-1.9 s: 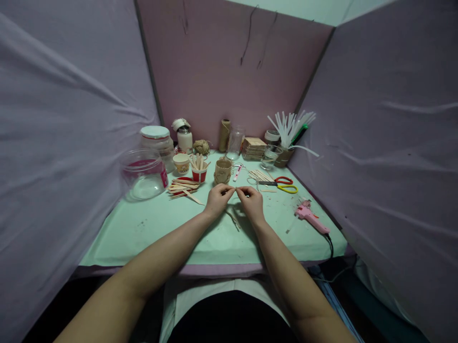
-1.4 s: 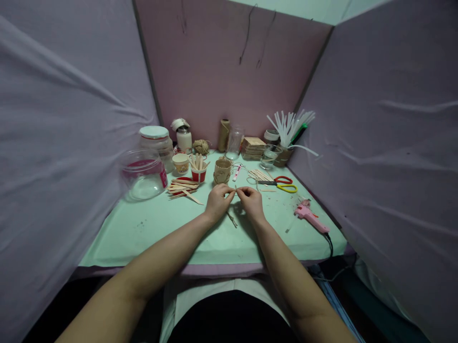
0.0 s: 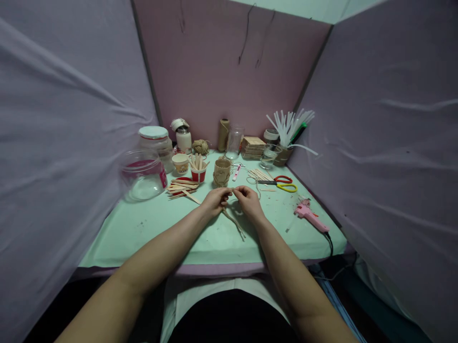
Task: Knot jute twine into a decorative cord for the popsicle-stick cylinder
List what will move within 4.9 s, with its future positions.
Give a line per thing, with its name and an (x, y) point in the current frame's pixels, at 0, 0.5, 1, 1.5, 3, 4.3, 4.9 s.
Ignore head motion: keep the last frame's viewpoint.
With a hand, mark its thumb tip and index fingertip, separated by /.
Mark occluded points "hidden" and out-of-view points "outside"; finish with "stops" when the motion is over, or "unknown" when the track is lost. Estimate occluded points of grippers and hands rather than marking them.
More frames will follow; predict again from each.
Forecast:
right hand: (234, 189)/(234, 192) (234, 189)/(235, 191) (244, 186)/(245, 190) (238, 187)/(240, 191) (241, 191)/(238, 193) (239, 187)/(239, 189) (240, 187)/(240, 188)

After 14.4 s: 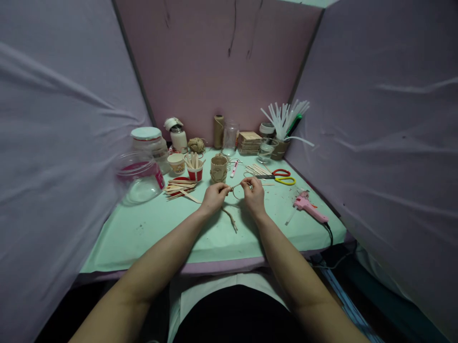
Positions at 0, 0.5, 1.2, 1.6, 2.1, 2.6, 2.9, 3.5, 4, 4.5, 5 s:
left hand: (230, 188)/(232, 192) (232, 185)/(230, 187) (230, 187)/(229, 183) (231, 187)/(230, 184) (229, 187)/(231, 183) (228, 186)/(230, 182) (227, 184)/(228, 181) (231, 187)/(232, 185) (233, 188)/(233, 189) stops
right hand: (243, 182)/(243, 185) (234, 185)/(238, 178) (233, 188)/(231, 191) (233, 188)/(231, 191) (241, 190)/(238, 193) (245, 192)/(243, 194) (246, 192)/(243, 194) (234, 188)/(233, 186) (236, 185)/(235, 187) stops

